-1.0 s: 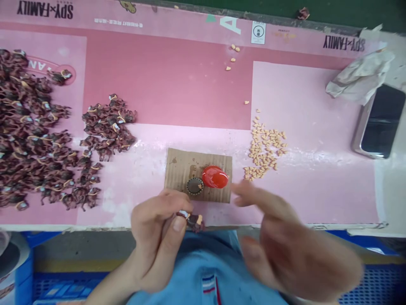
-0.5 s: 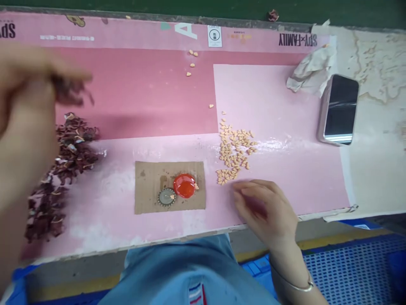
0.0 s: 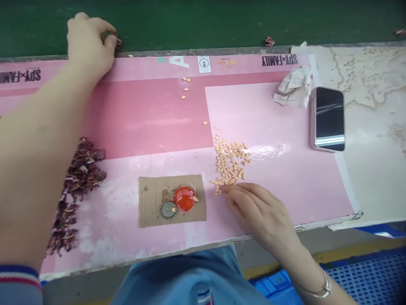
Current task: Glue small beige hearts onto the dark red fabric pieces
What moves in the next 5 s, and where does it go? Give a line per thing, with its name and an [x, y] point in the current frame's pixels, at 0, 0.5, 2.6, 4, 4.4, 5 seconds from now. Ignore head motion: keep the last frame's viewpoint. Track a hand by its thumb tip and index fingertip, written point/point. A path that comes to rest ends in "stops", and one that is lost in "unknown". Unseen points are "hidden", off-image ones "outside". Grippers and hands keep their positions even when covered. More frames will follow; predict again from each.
dark red fabric piece: [209, 163] [255, 61] stops
dark red fabric piece: hidden hidden [146, 238] [122, 45] stops
small beige heart: hidden [225, 194] [148, 243] hidden hidden hidden
right hand: [231, 196]/[222, 195] [226, 195]/[235, 214] unknown

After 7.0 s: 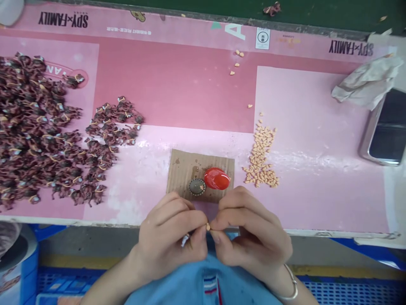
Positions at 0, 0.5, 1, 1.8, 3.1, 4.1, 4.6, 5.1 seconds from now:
dark red fabric piece: [188, 241] [190, 240] [190, 249] [174, 209] [207, 216] [211, 215] [160, 107] outside
small beige heart: [208, 226] [210, 223] [208, 224] [231, 180] hidden [211, 217] hidden hidden
left hand: [199, 216]/[206, 230] [200, 216]/[207, 226] [198, 219]/[207, 232] [173, 210]/[186, 199] [197, 213]/[189, 216] [200, 206]/[192, 212] [157, 107]/[154, 108] unknown
right hand: [210, 220]/[214, 229] [212, 217]/[212, 225] [213, 219]/[211, 226] [236, 180]/[230, 186] unknown

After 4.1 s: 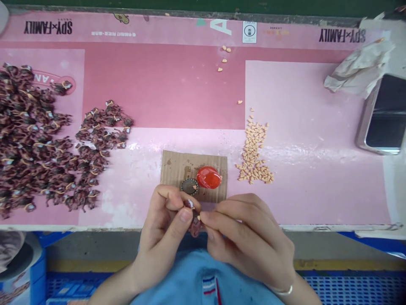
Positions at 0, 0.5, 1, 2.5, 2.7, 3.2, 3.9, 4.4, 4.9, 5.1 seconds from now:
dark red fabric piece: [193, 216] [148, 118] outside stops
dark red fabric piece: hidden hidden hidden [146, 226] [161, 230] [189, 233] [184, 226] [165, 206] [181, 220] [184, 222]
small beige heart: hidden hidden hidden hidden hidden [213, 227] [206, 218] [221, 180] [209, 215] [197, 220]
left hand: [187, 206]/[181, 213] [142, 109]/[141, 110] unknown

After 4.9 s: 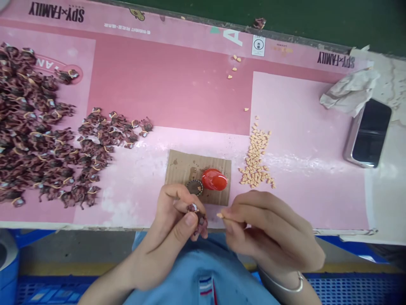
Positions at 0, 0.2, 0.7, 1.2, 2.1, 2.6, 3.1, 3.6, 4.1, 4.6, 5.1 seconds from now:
dark red fabric piece: [199, 219] [200, 220] [193, 186] [224, 151] [334, 28] stops
dark red fabric piece: hidden hidden hidden hidden [162, 130] [152, 169] [165, 197] [200, 234] [195, 231] [193, 224] [177, 210]
small beige heart: [219, 215] [207, 220] [202, 186] hidden hidden hidden hidden hidden hidden hidden hidden
small beige heart: hidden hidden hidden hidden hidden [239, 223] [234, 228] [227, 233] [215, 242] [215, 218] [226, 182]
left hand: [188, 210]/[192, 210] [188, 214]/[191, 214] [185, 175]/[187, 172] unknown
right hand: [230, 203]/[223, 219] [215, 209]/[209, 222] [267, 209]/[248, 192] [314, 212]/[310, 203] [279, 187]/[277, 187] [278, 188]/[275, 191] [244, 229]/[238, 225] [249, 245]/[233, 248] [221, 241]/[215, 243] [225, 207]/[223, 221] [234, 183]/[228, 191]

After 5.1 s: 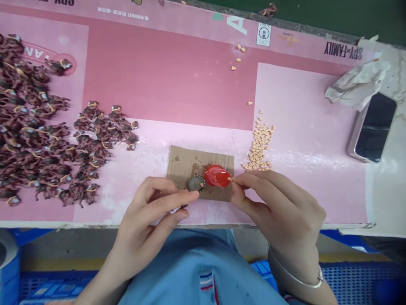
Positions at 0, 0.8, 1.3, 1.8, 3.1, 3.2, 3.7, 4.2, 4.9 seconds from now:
dark red fabric piece: [180, 208] [203, 217] [180, 107] outside hidden hidden [326, 7] stops
dark red fabric piece: hidden hidden hidden hidden hidden hidden [119, 152] [199, 219] [211, 201]
small beige heart: [230, 179] [209, 216] hidden hidden hidden hidden hidden hidden hidden
small beige heart: hidden hidden hidden hidden [232, 176] [231, 177] [242, 187] [209, 222] [221, 202]
left hand: [178, 204]/[199, 192] [208, 213]/[198, 211] unknown
right hand: [238, 179]/[232, 187] [215, 212]/[208, 218] [291, 186]/[287, 181] [275, 176]/[276, 177] [235, 177]/[230, 179] [237, 178]/[230, 180] [246, 188]/[235, 192] [217, 220]/[207, 219] [261, 219]/[265, 166]

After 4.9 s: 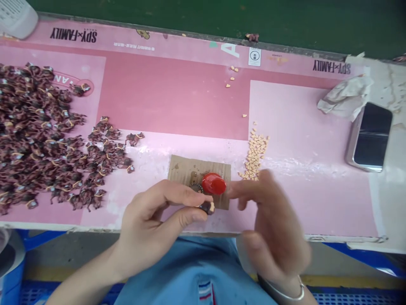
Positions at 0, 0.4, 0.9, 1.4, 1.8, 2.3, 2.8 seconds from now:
dark red fabric piece: [206, 207] [178, 38] [187, 17] stops
dark red fabric piece: [134, 138] [134, 138] [134, 138] [134, 138] [137, 147] [148, 158] [149, 162]
small beige heart: hidden hidden hidden [262, 184] [228, 184] [227, 185] [231, 193]
left hand: [211, 212]/[200, 206] [172, 25]/[152, 29] [148, 19]/[138, 6] [134, 139]/[137, 139] [149, 146]/[147, 147] [141, 154]/[157, 146] [145, 167]/[157, 164]
right hand: [250, 225]/[250, 175] [285, 186]/[283, 180] [269, 181]/[270, 182] [264, 182]/[259, 187] [232, 182]/[231, 192] [230, 182]/[228, 194] [234, 189]/[229, 202]

